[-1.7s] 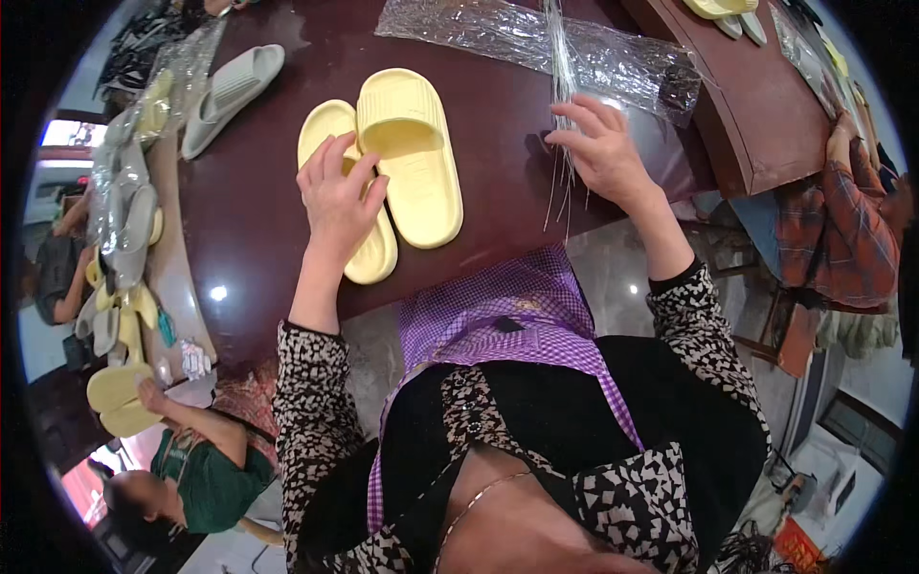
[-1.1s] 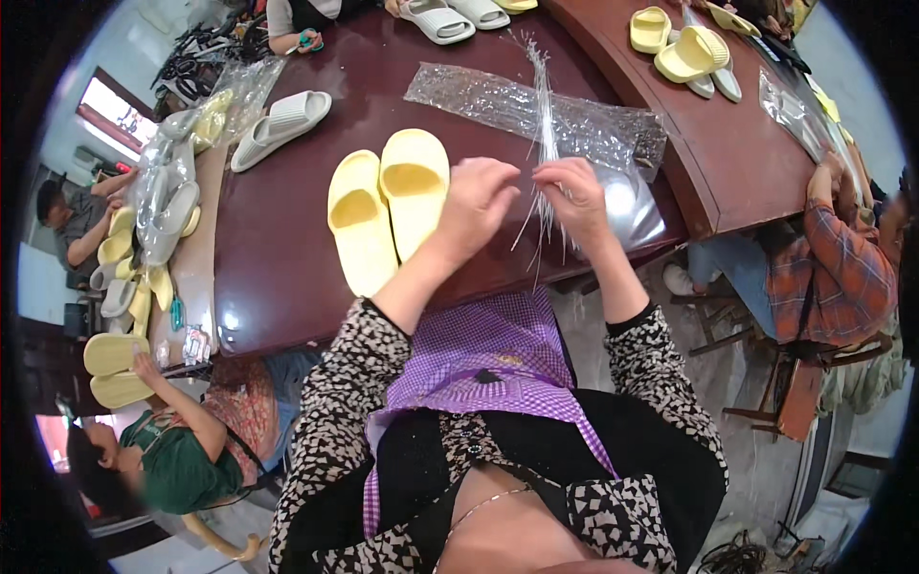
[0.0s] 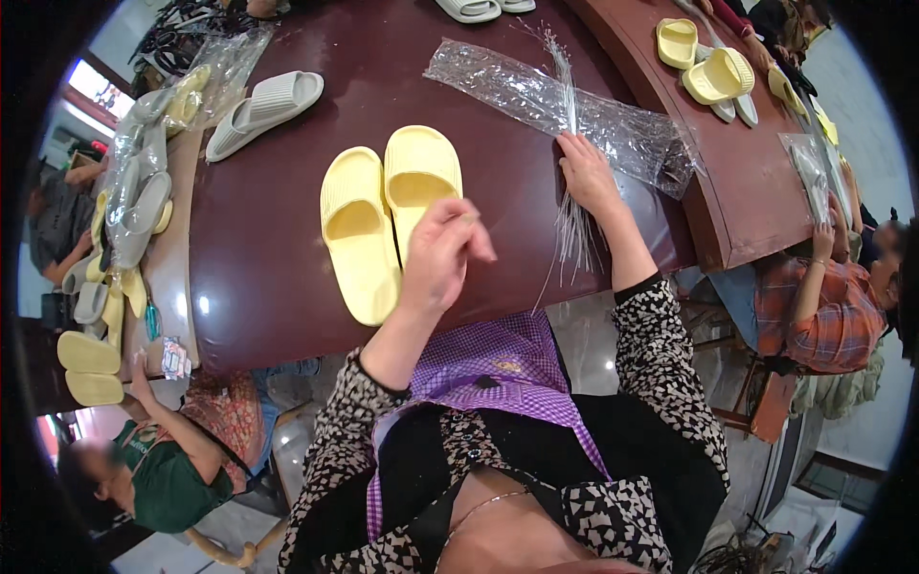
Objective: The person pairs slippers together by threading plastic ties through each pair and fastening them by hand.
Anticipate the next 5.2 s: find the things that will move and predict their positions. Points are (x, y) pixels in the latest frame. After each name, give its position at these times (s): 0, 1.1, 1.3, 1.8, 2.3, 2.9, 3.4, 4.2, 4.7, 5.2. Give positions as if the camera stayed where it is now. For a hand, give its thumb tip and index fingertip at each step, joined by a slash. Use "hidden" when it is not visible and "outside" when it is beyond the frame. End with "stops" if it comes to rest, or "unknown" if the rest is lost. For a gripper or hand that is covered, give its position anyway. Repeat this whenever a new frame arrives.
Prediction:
thin clear plastic tie: (495, 215) (490, 234) (473, 307) (441, 265) (425, 192) (414, 172) (417, 169) (392, 172) (392, 174) (383, 169)
bundle of clear plastic ties: (572, 143) (530, 166) stops
left hand: (470, 218)/(473, 209) (413, 289)/(406, 276) (409, 336)/(404, 330) (416, 297)/(414, 295) (403, 227)/(402, 228) (387, 221)/(387, 220) (394, 215)/(393, 214) (406, 218)/(402, 215) (412, 215)/(403, 214) (410, 216)/(404, 206)
right hand: (565, 160)/(562, 137) (566, 161)/(550, 163) (519, 191)/(501, 185) (450, 210)/(454, 198) (467, 136)/(479, 142) (437, 124)/(451, 126) (429, 114)/(435, 111) (367, 156)/(368, 151) (356, 165)/(357, 166) (348, 155)/(350, 154)

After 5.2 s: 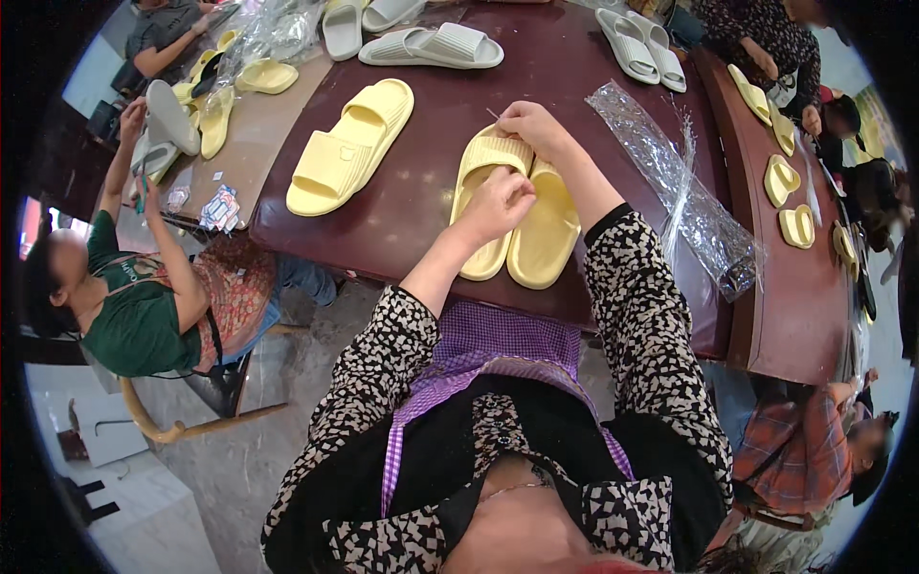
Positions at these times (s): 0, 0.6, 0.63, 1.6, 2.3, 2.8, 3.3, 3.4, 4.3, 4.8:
yellow slipper: (484, 198) (483, 241) (483, 242) (484, 248) (484, 248) (484, 248) (484, 248) (484, 248) (784, 173) hidden
yellow slipper: (547, 215) (549, 251) (548, 252) (548, 254) (548, 254) (548, 254) (548, 254) (548, 254) (816, 213) hidden
yellow slipper: (332, 168) (332, 168) (332, 168) (332, 168) (332, 168) (332, 168) (332, 168) (332, 168) (344, 161) (496, 189)
yellow slipper: (370, 122) (370, 122) (370, 122) (370, 122) (370, 122) (370, 122) (370, 122) (370, 122) (390, 117) (587, 151)
left hand: (530, 200)/(528, 190) (506, 155)/(509, 151) (506, 156)/(509, 153) (509, 155)/(508, 155) (508, 161)/(509, 163) (508, 161)/(510, 160) (431, 162)/(427, 148) (400, 179)/(393, 165) (303, 194)/(308, 184) (408, 210)/(412, 177)
right hand: (495, 124)/(495, 124) (518, 141)/(517, 142) (520, 142)/(520, 142) (523, 166)/(522, 164) (523, 169)/(524, 168) (525, 169)/(524, 169) (545, 196)/(545, 188) (525, 238)/(521, 223) (805, 188)/(805, 179) (647, 152)/(629, 141)

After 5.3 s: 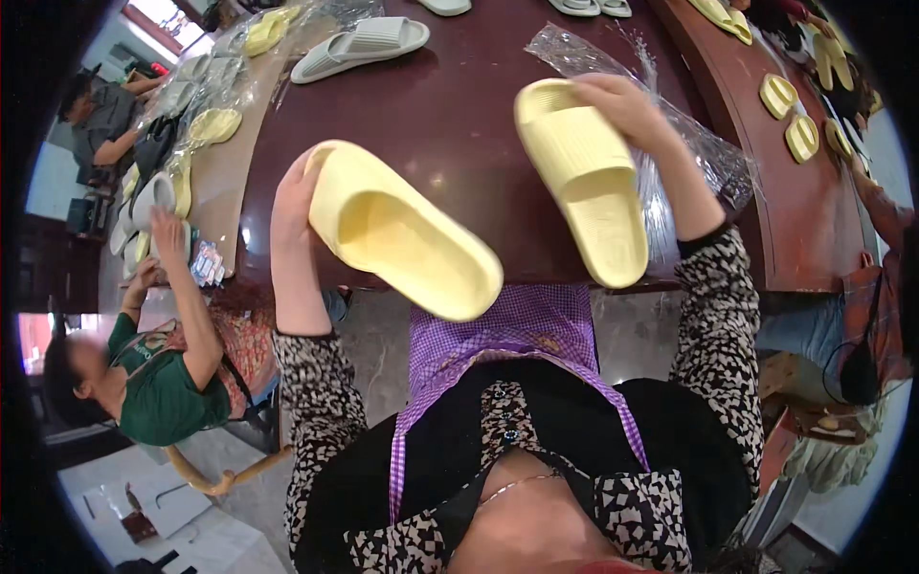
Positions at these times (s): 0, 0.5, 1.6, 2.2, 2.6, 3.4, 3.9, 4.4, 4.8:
yellow slipper: (399, 232) (413, 174) stops
yellow slipper: (586, 179) (499, 161) stops
thin clear plastic tie: hidden hidden (615, 160) (529, 151) (543, 171) (533, 121) (556, 221) (517, 234) (489, 185)
bundle of clear plastic ties: (650, 158) (650, 158) (619, 146) (615, 151) (634, 133) (630, 112) stops
left hand: (323, 157)/(331, 146) (393, 135)/(384, 115) (610, 163)/(621, 151) (600, 154)/(603, 153) (597, 192)/(603, 194) (539, 195)/(553, 205) (497, 257)/(499, 239) (481, 246)/(483, 234) (473, 201)/(470, 195)
right hand: (573, 86)/(564, 88) (649, 126)/(653, 126) (623, 159)/(625, 178) (611, 156)/(624, 159) (641, 132)/(645, 133) (561, 167)/(543, 151) (569, 215)/(560, 201) (546, 212)/(539, 205) (510, 164)/(512, 164)

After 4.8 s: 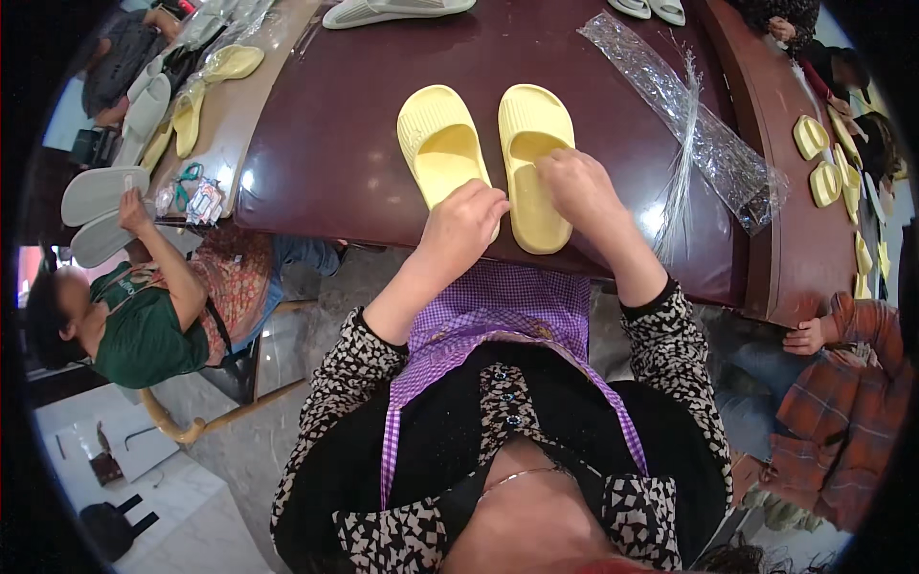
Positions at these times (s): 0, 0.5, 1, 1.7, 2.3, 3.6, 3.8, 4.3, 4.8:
yellow slipper: (444, 158) (444, 158) (444, 158) (444, 158) (441, 171) (464, 210) stops
yellow slipper: (537, 166) (537, 166) (537, 166) (537, 166) (526, 174) (529, 202) stops
thin clear plastic tie: (523, 194) (523, 170) (531, 129) (476, 74) (408, 85) (465, 92) (466, 98) (469, 105) (471, 107)
left hand: (503, 209)/(502, 202) (497, 187)/(502, 187) (498, 170)/(493, 176) (487, 170)/(483, 167) (481, 168)/(481, 160) (451, 97)/(459, 96) (450, 98)/(459, 101) (452, 105)/(460, 109) (456, 106)/(463, 110)
right hand: (549, 175)/(550, 175) (550, 167)/(548, 162) (581, 113)/(576, 107) (483, 80)/(483, 77) (418, 99)/(423, 102) (478, 100)/(475, 104) (480, 107)/(481, 108) stops

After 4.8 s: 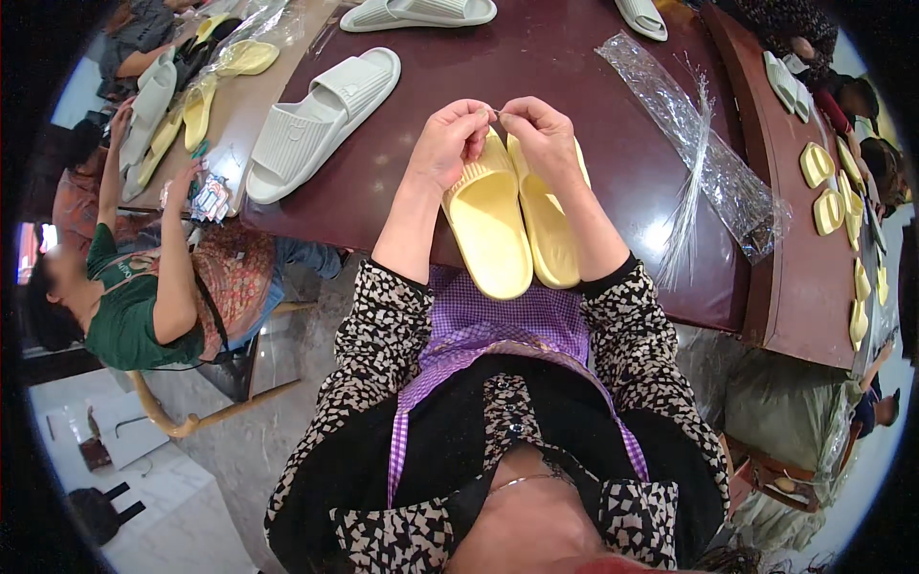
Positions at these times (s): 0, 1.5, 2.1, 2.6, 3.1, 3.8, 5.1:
yellow slipper: (485, 214) (747, 136) (815, 183) stops
yellow slipper: (551, 210) (788, 191) (846, 241) stops
light grey slipper: (297, 143) (294, 143) (408, 139) (399, 188) (453, 179) stops
light grey slipper: (353, 93) (346, 94) (512, 107) (617, 188) (573, 225) stops
thin clear plastic tie: hidden hidden hidden hidden hidden (640, 295) (525, 238)
left hand: (483, 112)/(489, 117) (261, 190)/(269, 186) (347, 183)/(350, 168) (287, 164)/(293, 142) (432, 98)/(429, 76) (608, 316)/(608, 313) (452, 293)/(441, 298)
right hand: (506, 117)/(503, 116) (788, 146)/(785, 146) (627, 127)/(615, 122) (673, 122)/(658, 120) (729, 160)/(724, 150) (687, 182)/(697, 189) (707, 182)/(713, 190)

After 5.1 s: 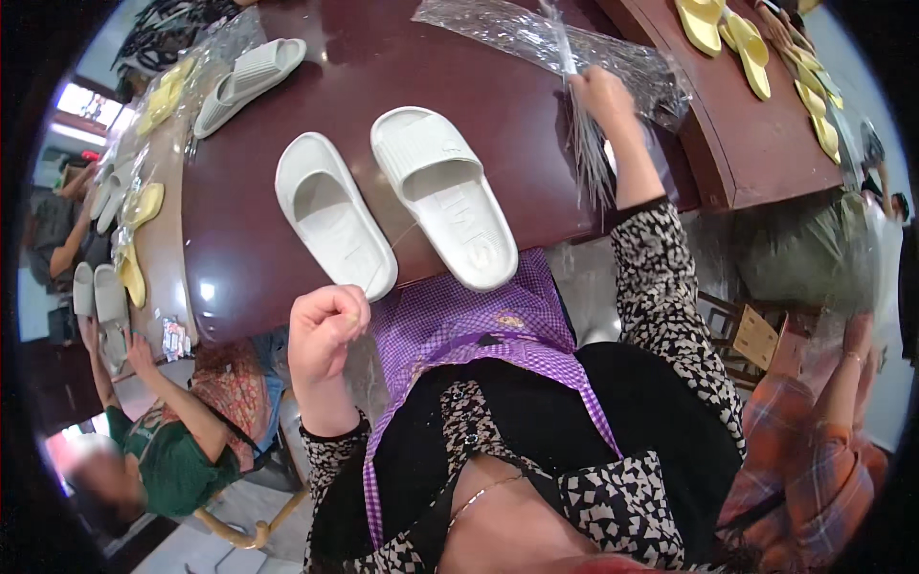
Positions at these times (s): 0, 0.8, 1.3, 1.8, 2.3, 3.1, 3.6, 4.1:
thin clear plastic tie: (395, 241) (465, 193) (491, 262) (445, 272) (404, 201) (427, 217) (432, 207) (395, 160)
bundle of clear plastic ties: (574, 86) (551, 92) stops
left hand: (356, 324)/(352, 332) (435, 185)/(442, 172) (457, 282)/(453, 274) (429, 296)/(424, 293) (382, 223)/(376, 220) (399, 240)/(393, 240) (399, 247)/(394, 251) (357, 195)/(356, 187)
right hand: (578, 77)/(590, 80) (491, 207)/(483, 198) (515, 224)/(516, 228) (456, 243)/(459, 250) (438, 158)/(434, 171) (435, 97)/(450, 98) (426, 78)/(433, 84) (419, 50)/(420, 60)

